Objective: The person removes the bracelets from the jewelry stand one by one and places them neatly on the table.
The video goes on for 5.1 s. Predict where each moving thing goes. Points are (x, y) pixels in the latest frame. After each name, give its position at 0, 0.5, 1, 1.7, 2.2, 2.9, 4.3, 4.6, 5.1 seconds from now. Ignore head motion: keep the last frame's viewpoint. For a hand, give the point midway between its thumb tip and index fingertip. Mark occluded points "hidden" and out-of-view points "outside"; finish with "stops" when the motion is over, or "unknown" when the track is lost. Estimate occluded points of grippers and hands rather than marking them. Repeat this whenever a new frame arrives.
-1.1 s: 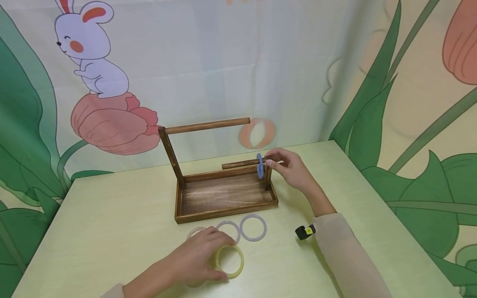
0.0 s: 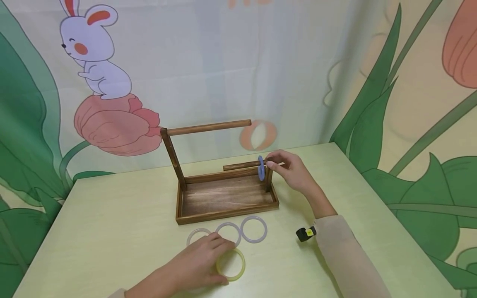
left hand: (233, 254) (233, 255) (232, 255) (249, 218) (256, 179) (265, 162) (263, 167) (263, 167) (260, 164)

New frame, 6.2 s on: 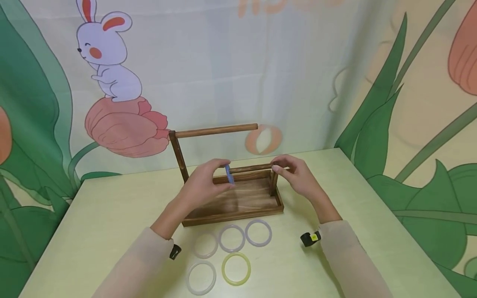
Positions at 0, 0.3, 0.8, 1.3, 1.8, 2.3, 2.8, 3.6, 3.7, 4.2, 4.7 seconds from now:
blue bracelet: (230, 175) (224, 181) (226, 200) (249, 231) (263, 256) (264, 261) stops
left hand: (233, 172) (227, 178) (229, 195) (249, 223) (263, 245) (261, 251) unknown

